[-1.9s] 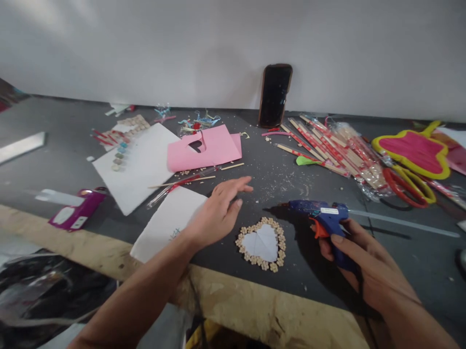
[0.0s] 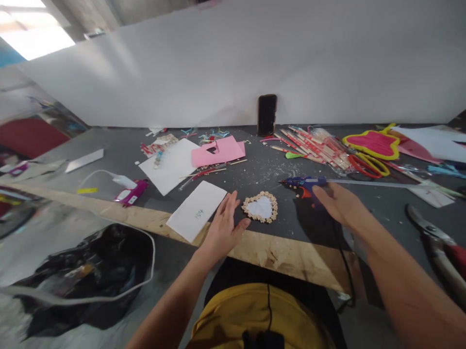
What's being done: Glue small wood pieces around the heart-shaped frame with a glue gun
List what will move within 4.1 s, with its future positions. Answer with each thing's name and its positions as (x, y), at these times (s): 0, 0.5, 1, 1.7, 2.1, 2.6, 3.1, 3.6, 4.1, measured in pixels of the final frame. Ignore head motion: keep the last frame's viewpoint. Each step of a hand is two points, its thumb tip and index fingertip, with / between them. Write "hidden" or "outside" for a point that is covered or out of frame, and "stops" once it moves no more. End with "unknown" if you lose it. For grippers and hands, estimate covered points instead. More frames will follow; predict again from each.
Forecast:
right hand: (313, 190)/(320, 193) (269, 194)/(266, 189) (264, 191)/(261, 191) stops

